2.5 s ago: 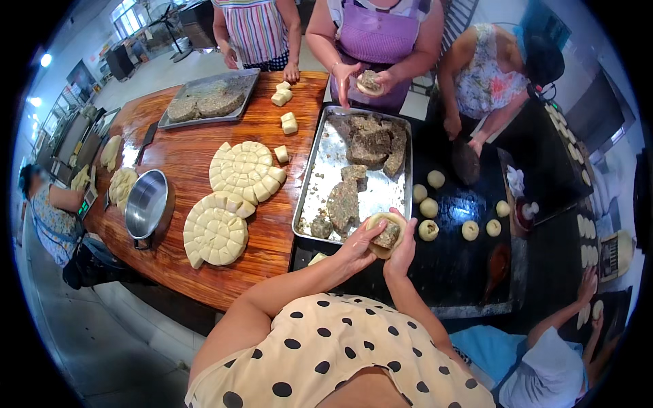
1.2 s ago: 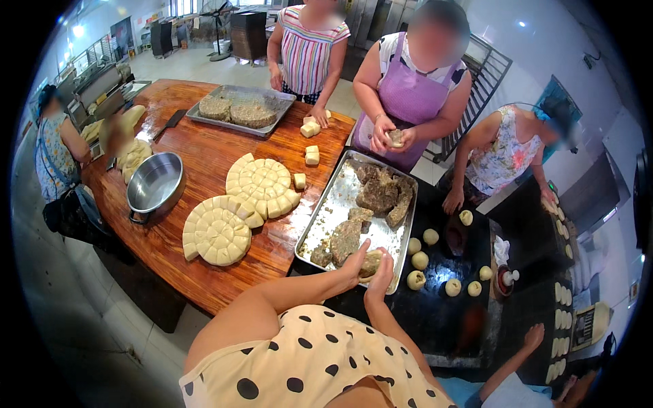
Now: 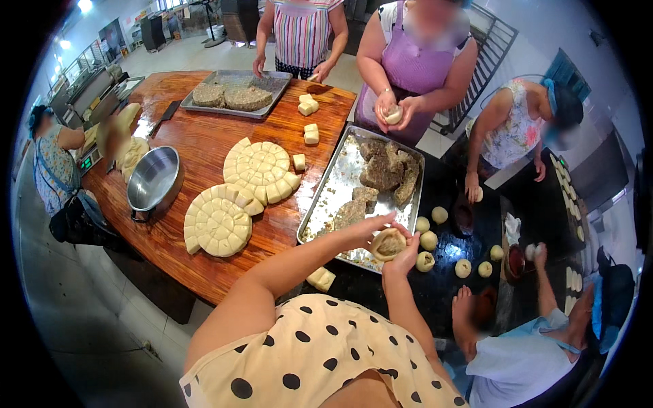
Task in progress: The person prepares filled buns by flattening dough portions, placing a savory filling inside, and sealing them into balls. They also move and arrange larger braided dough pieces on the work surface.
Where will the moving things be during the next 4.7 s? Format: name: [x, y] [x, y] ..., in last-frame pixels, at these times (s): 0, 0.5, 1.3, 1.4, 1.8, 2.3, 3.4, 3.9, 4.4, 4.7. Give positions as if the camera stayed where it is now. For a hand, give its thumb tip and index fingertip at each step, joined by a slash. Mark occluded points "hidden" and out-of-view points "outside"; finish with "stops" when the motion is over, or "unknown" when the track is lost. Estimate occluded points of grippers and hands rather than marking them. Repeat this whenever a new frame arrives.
filled dough bun: [388, 244] [367, 238] [384, 233] [384, 235] [392, 233] [393, 233] [405, 249] [400, 261] [386, 277] [387, 277]
left hand: [394, 216]/[398, 232] [365, 214]/[372, 224] [384, 219]/[390, 221] [382, 217]/[388, 223] [386, 206]/[393, 217] [391, 207]/[397, 223] [410, 252]/[411, 234] [403, 256]/[406, 247] [394, 268]/[398, 267] [390, 269]/[397, 271]
right hand: [416, 231]/[399, 223] [390, 226]/[390, 214] [392, 222]/[395, 213] [390, 224]/[393, 212] [417, 226]/[398, 218] [394, 237]/[410, 215] [380, 259]/[426, 227] [382, 272]/[413, 238] [370, 285]/[398, 251] [370, 286]/[399, 252]

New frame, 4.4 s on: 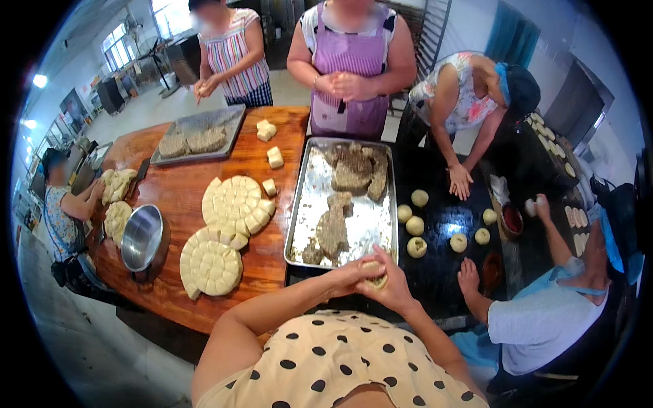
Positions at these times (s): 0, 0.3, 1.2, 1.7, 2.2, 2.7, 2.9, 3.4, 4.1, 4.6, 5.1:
filled dough bun: [373, 273] [375, 273] [377, 273] [385, 273] [393, 260] [385, 260] [376, 262] [379, 255] [359, 262] [366, 268] [372, 255]
left hand: [379, 263]/[385, 260] [375, 265]/[384, 265] [380, 268]/[383, 261] [382, 262]/[387, 263] [383, 248]/[394, 241] [361, 226]/[384, 226] [362, 226]/[388, 229] [363, 217]/[392, 221] [351, 235]/[365, 239] [360, 237]/[379, 245] [359, 226]/[384, 230]
right hand: [359, 285]/[377, 245] [360, 286]/[379, 246] [367, 284]/[383, 249] [368, 282]/[393, 243] [384, 261]/[405, 232] [381, 254]/[387, 250] [363, 260]/[375, 246] [378, 242]/[380, 235] [360, 250]/[358, 245] [355, 265]/[359, 245] [368, 256]/[388, 227]

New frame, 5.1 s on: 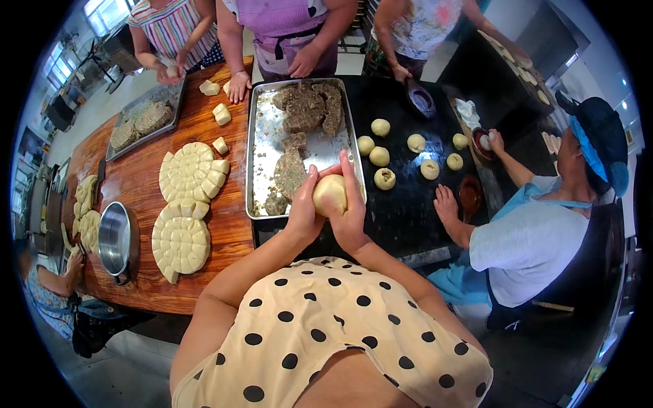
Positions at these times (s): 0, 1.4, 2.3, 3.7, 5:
filled dough bun: [331, 195] [326, 196] [337, 202] [341, 217] [344, 226]
left hand: [311, 165]/[341, 165] [315, 163]/[336, 168] [324, 173]/[340, 174] [333, 197]/[341, 196] [333, 210]/[341, 211]
right hand: [324, 197]/[342, 160] [329, 182]/[328, 163] [332, 196]/[334, 178] [328, 205]/[324, 199] [330, 219]/[327, 213]

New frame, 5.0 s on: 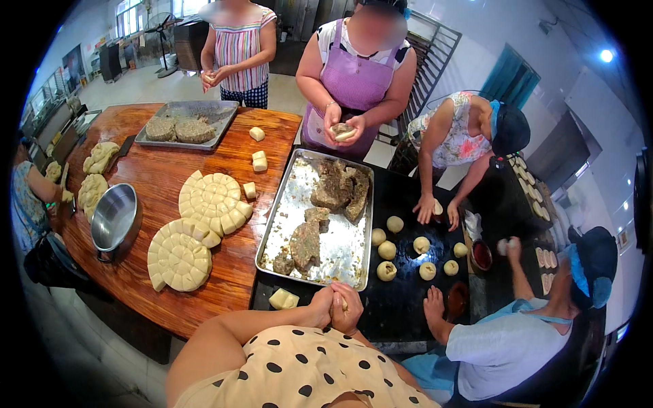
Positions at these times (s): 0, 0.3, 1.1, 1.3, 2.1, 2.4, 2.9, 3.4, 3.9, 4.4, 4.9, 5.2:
filled dough bun: [341, 303] [338, 305] [329, 299] [336, 296] [409, 262] [406, 257] stops
pale dough portion: [290, 302] [290, 302] [290, 302] [290, 302] [290, 302] [290, 302] [287, 306] [324, 322] [359, 326] [356, 324] [360, 323] [367, 322]
small pale dough cube: [278, 298] [278, 298] [278, 298] [278, 298] [278, 298] [278, 298] [278, 299] [306, 314] [299, 299] stops
left hand: [335, 286]/[341, 289] [333, 286]/[341, 289] [329, 275]/[342, 283] [326, 273]/[339, 285] [311, 294]/[313, 299] [270, 299]/[270, 298] [270, 314]/[283, 293] [305, 325]/[304, 308] [293, 311]/[300, 290] [295, 313]/[306, 301] [300, 317]/[309, 302] [303, 323]/[311, 310]
right hand: [336, 294]/[334, 288] [337, 294]/[336, 288] [339, 289]/[337, 283] [349, 285]/[344, 282] [426, 254]/[421, 251] [414, 257]/[417, 252] [284, 319]/[290, 291] [319, 331]/[327, 315] [366, 312]/[377, 311] [354, 309]/[372, 299] [363, 300]/[380, 291] [348, 300]/[367, 292]

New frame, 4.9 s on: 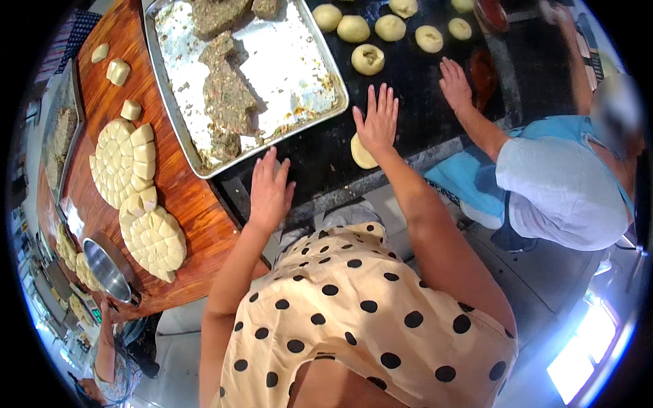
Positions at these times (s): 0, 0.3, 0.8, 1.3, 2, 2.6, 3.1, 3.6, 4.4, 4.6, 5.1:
pale dough portion: [367, 149] [376, 145] [371, 145] [363, 146] [257, 143] [206, 146] [225, 95] [237, 103] [298, 113] [303, 116] [308, 121]
chunk of brown filling: [216, 50] [216, 50] [216, 50] [216, 50] [216, 50] [222, 54] [235, 57] [230, 100] [303, 117] [307, 124] [305, 127]
left hand: [290, 186]/[287, 163] [297, 195]/[296, 174] [306, 196]/[304, 175] [328, 182]/[325, 164] [236, 128]/[262, 114] [193, 144]/[210, 128] [207, 90]/[229, 83] [227, 87]/[244, 79] [279, 93]/[282, 79] [286, 94]/[289, 79] [291, 81]/[309, 81]
right hand: [356, 108]/[374, 87] [337, 120]/[356, 96] [348, 133]/[362, 106] [367, 135]/[376, 118] [274, 65]/[278, 51] [247, 60]/[234, 37] [262, 79]/[245, 40] [254, 97]/[249, 44] [317, 69]/[297, 67] [315, 73]/[301, 59] [305, 73]/[286, 74]

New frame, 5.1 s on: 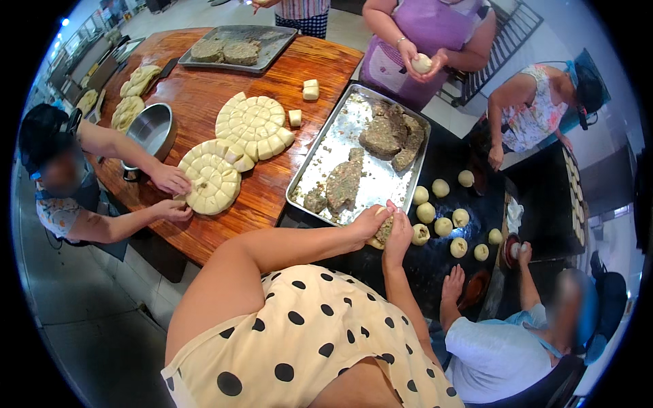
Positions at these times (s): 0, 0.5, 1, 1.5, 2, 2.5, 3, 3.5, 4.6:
pale dough portion: [383, 231] [388, 221] [384, 218] [380, 215] [372, 226] [381, 217] [392, 215] [395, 218] [403, 237]
chunk of brown filling: [385, 230] [384, 221] hidden hidden hidden hidden [400, 214] [401, 219] [410, 241]
left hand: [392, 207]/[395, 216] [387, 196]/[394, 202] [392, 192]/[391, 206] [379, 190]/[388, 191] [390, 194]/[385, 215] [376, 193]/[385, 200] [387, 191]/[400, 200] [400, 195]/[403, 199] [408, 232]/[410, 216]
right hand: [402, 210]/[391, 204] [396, 205]/[397, 198] [393, 200]/[390, 194] [387, 195]/[389, 188] [391, 204]/[386, 199] [386, 202]/[389, 192] [419, 210]/[405, 199] [371, 224]/[418, 200] [383, 240]/[418, 215]

